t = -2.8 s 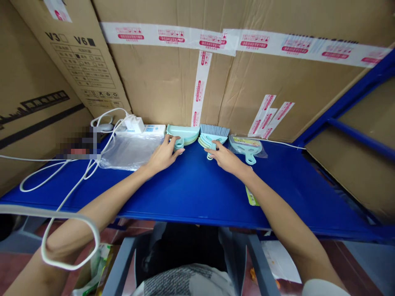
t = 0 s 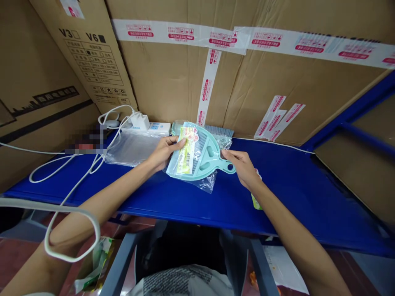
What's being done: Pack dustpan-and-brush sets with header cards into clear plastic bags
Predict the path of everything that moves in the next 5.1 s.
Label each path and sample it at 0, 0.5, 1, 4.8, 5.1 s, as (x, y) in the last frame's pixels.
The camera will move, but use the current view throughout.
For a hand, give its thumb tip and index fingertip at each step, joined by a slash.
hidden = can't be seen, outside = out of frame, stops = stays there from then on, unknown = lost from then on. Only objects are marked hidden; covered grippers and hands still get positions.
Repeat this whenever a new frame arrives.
mint plastic dustpan: (197, 155) (179, 141) (80, 81) hidden (143, 109)
mint hand brush with blue bristles: (200, 155) (183, 141) (78, 88) hidden (142, 111)
yellow-green header card: (187, 150) (169, 135) (74, 97) hidden (126, 110)
clear plastic bag: (202, 161) (211, 152) (174, 138) (143, 151) (138, 148)
left hand: (189, 140)/(188, 145) (171, 125)/(170, 130) (87, 101)/(89, 107) unknown
right hand: (221, 149)/(220, 160) (233, 143)/(229, 151) (197, 129)/(195, 133) (124, 144)/(124, 148) (175, 128)/(168, 130)

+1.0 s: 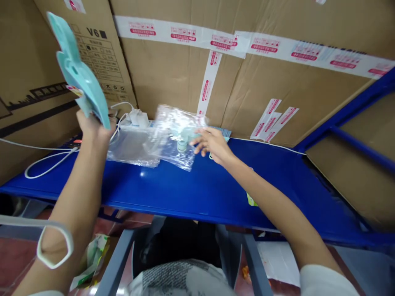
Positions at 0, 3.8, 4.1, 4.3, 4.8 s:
mint plastic dustpan: (83, 78) hidden (144, 108) (183, 140) (195, 171)
mint hand brush with blue bristles: (81, 86) hidden (144, 110) (184, 142) (197, 170)
yellow-green header card: (77, 94) hidden (129, 109) (166, 134) (182, 149)
clear plastic bag: (175, 137) (143, 150) (138, 146) stops
right hand: (197, 130)/(195, 133) (125, 142)/(124, 146) (177, 128)/(169, 130) (227, 121)/(222, 120) (210, 179)/(212, 172)

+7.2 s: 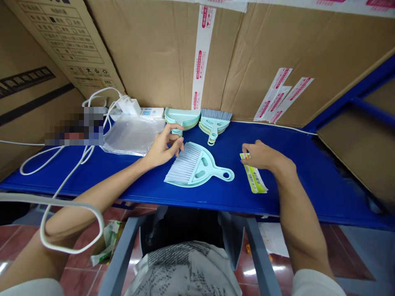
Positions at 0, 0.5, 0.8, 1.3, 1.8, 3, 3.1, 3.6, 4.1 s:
mint plastic dustpan: (194, 167) (195, 169) (193, 165) (176, 114) (175, 116) (182, 115) stops
mint hand brush with blue bristles: (196, 165) (196, 166) (197, 164) (174, 108) (165, 94) (216, 116) stops
left hand: (184, 139)/(183, 131) (186, 187)/(201, 139) (189, 178)/(200, 137) (175, 133)/(173, 125) (173, 128)/(169, 120) (178, 137)/(182, 123) (178, 137)/(182, 123) (178, 138)/(183, 124) (180, 142)/(178, 116)
right hand: (244, 160)/(245, 156) (207, 183)/(202, 175) (207, 183)/(208, 177) (178, 118)/(183, 117) (169, 108)/(171, 103) (212, 137)/(211, 134) (213, 136)/(213, 133) (210, 136)/(209, 130) (214, 144)/(212, 129)

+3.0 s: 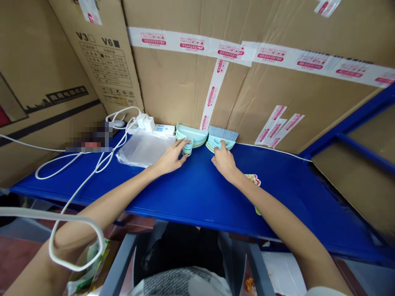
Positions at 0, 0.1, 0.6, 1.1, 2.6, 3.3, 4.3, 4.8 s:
left hand: (187, 154)/(192, 142) (187, 154)/(192, 142) (187, 155)/(192, 143) (189, 159)/(189, 136) (187, 143)/(187, 140) (192, 149)/(190, 144) (193, 148)/(188, 149) (192, 142)/(186, 143)
right hand: (217, 156)/(216, 153) (218, 156)/(218, 152) (216, 155)/(214, 149) (219, 163)/(217, 149) (261, 141)/(257, 148) (256, 143)/(251, 149) (249, 146)/(247, 153) (247, 146)/(245, 154)

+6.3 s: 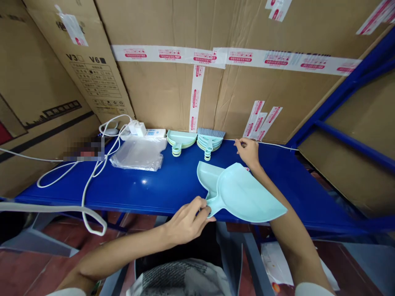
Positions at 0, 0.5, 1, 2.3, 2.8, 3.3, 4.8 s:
mint plastic dustpan: (248, 196) (214, 185) (214, 177) (215, 177) (216, 178) (218, 178) (216, 174)
mint plastic dustpan: (210, 179) (171, 182) (175, 177) stops
left hand: (211, 217)/(211, 212) (163, 208)/(162, 212) (173, 210)/(176, 207) (116, 241)/(164, 199) (204, 176)/(209, 164) (197, 177)/(202, 163) (199, 177)/(203, 162)
right hand: (236, 140)/(234, 147) (225, 180)/(215, 167) (223, 176)/(209, 164) (236, 170)/(235, 168) (214, 169)/(213, 158) (217, 171)/(216, 162) (216, 177)/(215, 167)

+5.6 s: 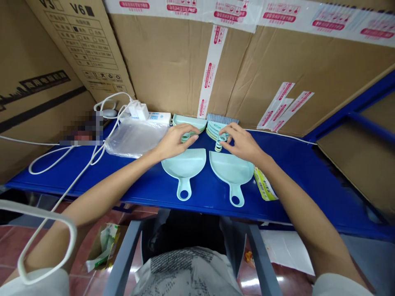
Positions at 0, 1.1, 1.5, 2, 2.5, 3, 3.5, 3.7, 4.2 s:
mint hand brush with blue bristles: (221, 125) (220, 127) (228, 105) (206, 131) (211, 132) (212, 138) (208, 134) (208, 132) (192, 147)
left hand: (201, 140)/(202, 137) (201, 163)/(208, 151) (191, 131)/(185, 103) (204, 161)/(204, 112) (203, 159)/(202, 114) (199, 144)/(202, 122) (197, 128)/(194, 141) (193, 122)/(189, 137) (159, 96)/(164, 114)
right hand: (222, 141)/(219, 136) (230, 132)/(225, 131) (261, 117)/(258, 115) (244, 124)/(240, 126) (246, 123)/(244, 125) (246, 125)/(244, 128) (230, 133)/(232, 134) (230, 134)/(232, 133) (214, 165)/(210, 166)

